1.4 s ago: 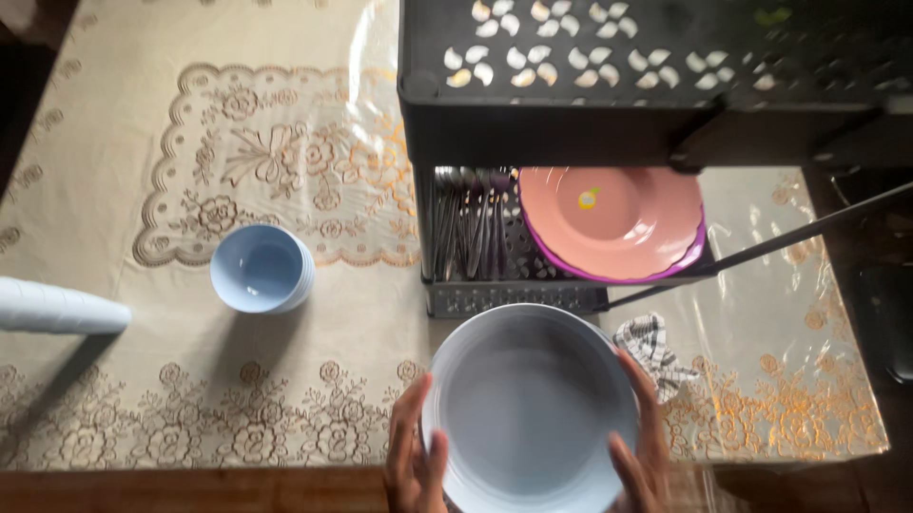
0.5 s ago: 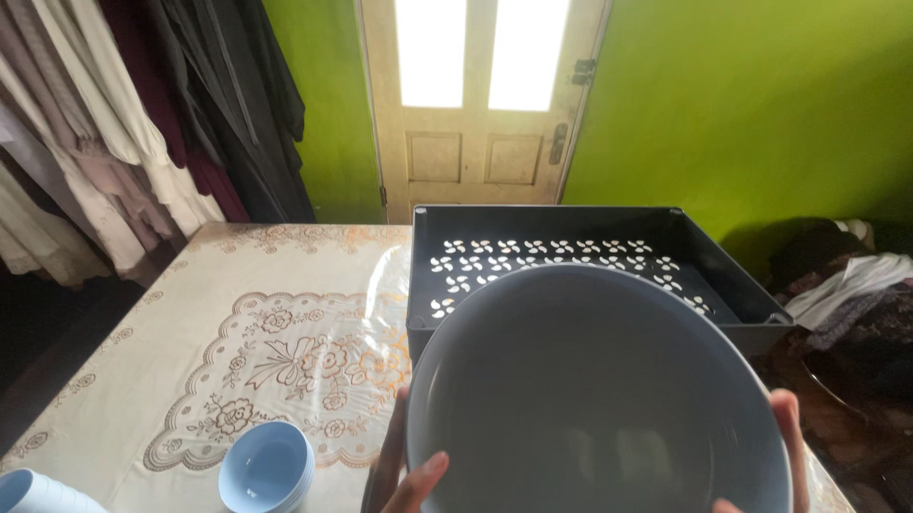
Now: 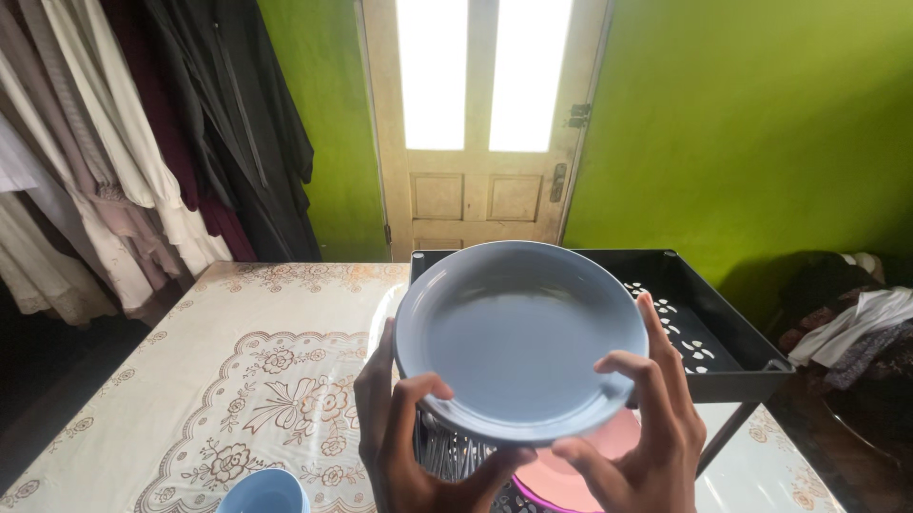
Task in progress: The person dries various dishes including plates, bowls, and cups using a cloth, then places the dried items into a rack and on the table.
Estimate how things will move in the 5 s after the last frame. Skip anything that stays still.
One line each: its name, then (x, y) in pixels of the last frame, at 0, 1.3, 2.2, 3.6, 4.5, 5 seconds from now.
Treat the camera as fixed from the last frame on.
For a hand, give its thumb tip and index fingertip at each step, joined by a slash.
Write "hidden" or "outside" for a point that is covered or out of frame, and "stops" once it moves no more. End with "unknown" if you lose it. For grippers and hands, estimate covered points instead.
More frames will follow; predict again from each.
large blue plate: (521, 339) (534, 298) stops
left hand: (532, 443)/(451, 388) (535, 499)/(507, 465) outside outside outside outside
right hand: (548, 427)/(605, 360) (692, 460)/(697, 434) outside outside outside outside

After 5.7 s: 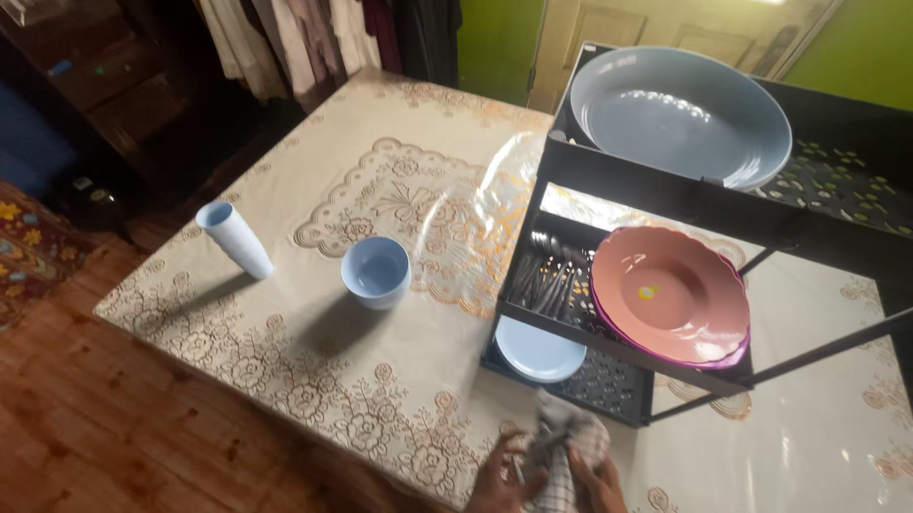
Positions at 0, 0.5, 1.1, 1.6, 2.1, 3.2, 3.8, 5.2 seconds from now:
checkered cloth: (562, 449) (473, 411) (398, 383) (367, 394) (396, 380) (300, 349) (310, 356) (437, 496)
light blue cup: (218, 219) (218, 219) (218, 219) (218, 219) (218, 219) (218, 219) (218, 219) (338, 283)
left hand: (546, 475)/(524, 432) (455, 411)/(444, 403) (336, 383)/(332, 365) (301, 352)/(312, 304) (325, 350)/(323, 350) (260, 315)/(252, 283) (279, 313)/(282, 318) (369, 378)/(384, 336)
right hand: (580, 419)/(557, 411) (486, 415)/(484, 384) (400, 349)/(400, 343) (367, 379)/(343, 381) (409, 342)/(384, 349) (274, 328)/(282, 326) (288, 327)/(315, 319) (409, 445)/(428, 440)

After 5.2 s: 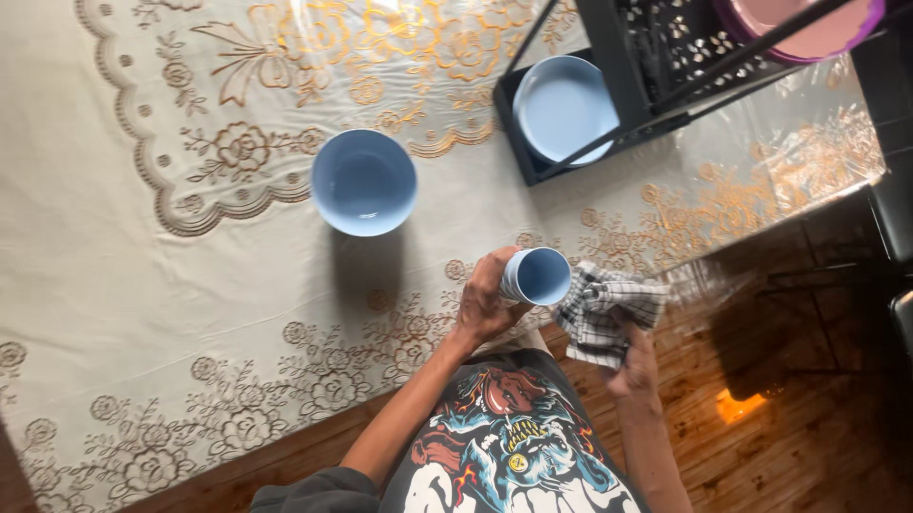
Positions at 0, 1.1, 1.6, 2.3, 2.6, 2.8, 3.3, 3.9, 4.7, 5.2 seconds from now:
checkered cloth: (606, 311) (767, 178) (720, 171) (797, 162) (782, 177) (776, 176) (746, 175) (746, 185) (733, 187) (768, 172)
light blue cup: (541, 276) (720, 205) (700, 213) (748, 178) (698, 181) (686, 190) stops
light blue cup: hidden hidden hidden (623, 222) (623, 222) (623, 222) (623, 222) (635, 221) (654, 219) (645, 204)
left hand: (540, 300)/(520, 252) (738, 222)/(725, 170) (736, 212)/(707, 177) (774, 193)/(769, 148) (734, 185)/(704, 150) (770, 210)/(759, 166) (698, 209)/(651, 188) (693, 219)/(660, 188) (682, 229)/(662, 191) (692, 227)/(688, 199)
right hand: (616, 315)/(620, 296) (722, 196)/(712, 168) (667, 202)/(663, 173) (770, 176)/(770, 160) (758, 187)/(758, 175) (750, 188)/(754, 173) (714, 188)/(720, 174) (738, 193)/(745, 171) (710, 191)/(714, 178) (736, 184)/(760, 146)

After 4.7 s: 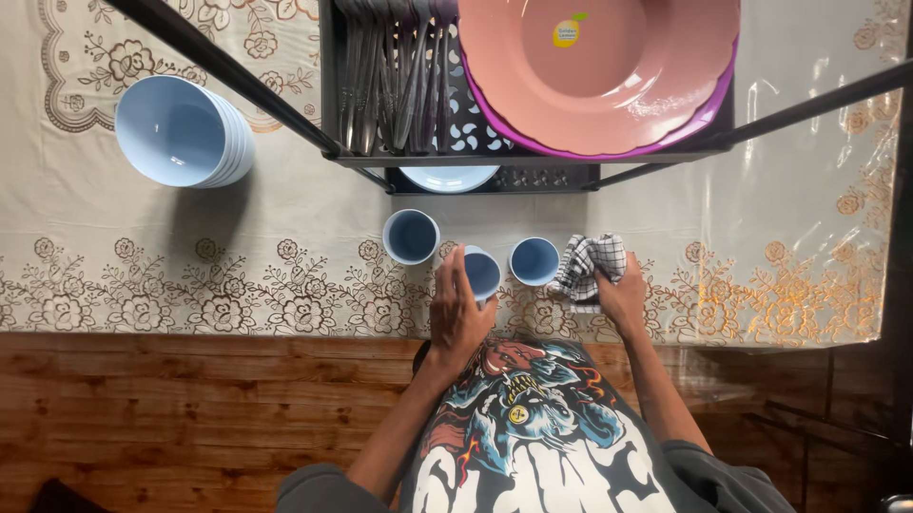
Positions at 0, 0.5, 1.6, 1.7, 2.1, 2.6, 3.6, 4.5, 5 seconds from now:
checkered cloth: (589, 271) (596, 268) (609, 261) stops
light blue cup: (534, 261) (534, 261) (534, 261) (534, 261) (534, 261) (538, 259) (530, 239) (545, 226) (545, 226)
light blue cup: (478, 274) (470, 254) (470, 254) (470, 254) (470, 254) (470, 254) (476, 256) (476, 218) (476, 218)
light blue cup: (411, 237) (411, 237) (398, 293) (423, 308) (474, 310) stops
left hand: (495, 295)/(458, 244) (482, 295)/(453, 260) (409, 313)/(343, 301) (439, 336)/(386, 313) (488, 337)/(459, 287) (431, 276)/(383, 245) (452, 262)/(484, 222) (421, 281)/(363, 228) (426, 255)/(377, 223)
right hand: (597, 268)/(609, 256) (606, 270)/(642, 235) (414, 258)/(408, 194) (444, 269)/(439, 199) (550, 266)/(566, 236) (551, 259)/(565, 233) (531, 269)/(523, 216) (523, 278)/(556, 227) (448, 287)/(464, 223)

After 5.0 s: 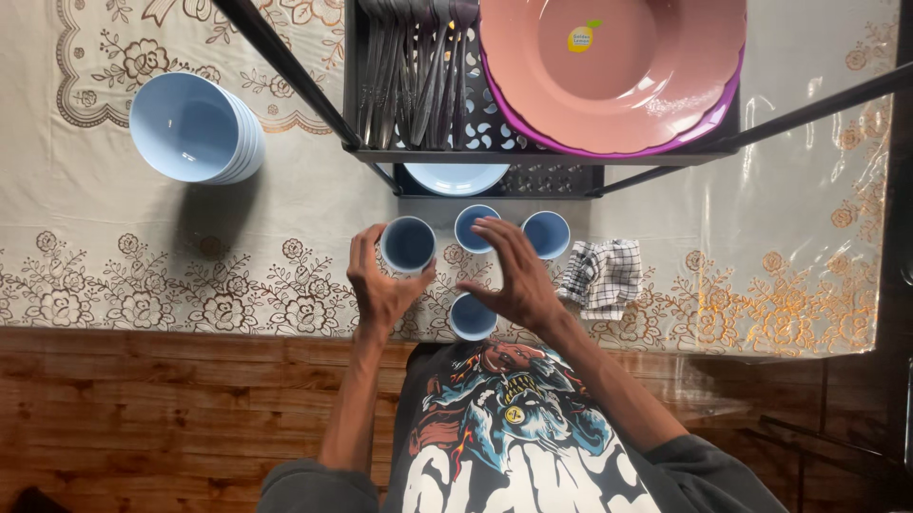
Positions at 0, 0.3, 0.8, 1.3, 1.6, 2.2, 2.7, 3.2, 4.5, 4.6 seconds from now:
checkered cloth: (601, 276) (601, 276) (601, 276) (601, 276) (601, 276) (601, 276) (611, 269) (630, 261) hidden hidden
light blue cup: (476, 228) (476, 228) (476, 228) (476, 228) (476, 228) (476, 228) (477, 235) (475, 234) (360, 260) (353, 261)
light blue cup: (408, 245) (481, 286) (476, 276) (527, 276) (523, 276) (515, 270) stops
light blue cup: hidden hidden (591, 288) (593, 300) (570, 307) (562, 307) (553, 304) stops
left hand: (435, 258)/(388, 225) (507, 311)/(458, 253) (538, 294)/(496, 224) (529, 304)/(518, 251) (525, 303)/(515, 247) (488, 250)/(473, 218) (486, 269)/(470, 249) (486, 256)/(457, 213) (356, 280)/(363, 238) (351, 270)/(359, 232)
right hand: (457, 290)/(476, 226) (469, 311)/(483, 240) (547, 306)/(572, 267) (561, 314)/(598, 276) (549, 319)/(574, 281) (554, 326)/(572, 281) (587, 283)/(621, 244) (627, 267)/(647, 233) (371, 291)/(364, 278) (381, 284)/(381, 273)

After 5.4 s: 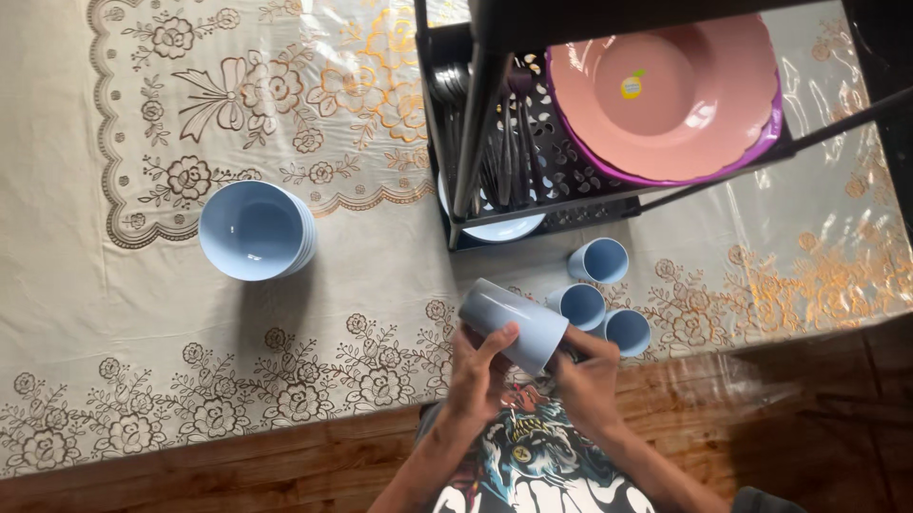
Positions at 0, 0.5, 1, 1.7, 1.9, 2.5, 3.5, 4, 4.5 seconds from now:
checkered cloth: hidden (553, 375) (547, 383) (560, 373) (564, 369) (641, 292) (549, 411) (569, 344) (538, 399)
light blue cup: (512, 325) (498, 327) (495, 332) (492, 323) (489, 330) (482, 324) (495, 350) (507, 373) (491, 321)
left hand: (516, 332)/(508, 304) (500, 334)/(494, 306) (497, 343)/(490, 305) (497, 335)/(480, 291) (480, 347)/(480, 295) (477, 359)/(426, 280) (486, 402)/(456, 309) (459, 400)/(462, 337) (474, 369)/(475, 302)
right hand: (547, 354)/(534, 333) (540, 345)/(528, 326) (545, 363)/(537, 329) (542, 367)/(539, 342) (575, 353)/(561, 329) (676, 320)/(672, 297) (517, 433)/(562, 404) (587, 379)/(595, 335) (578, 462)/(568, 414)

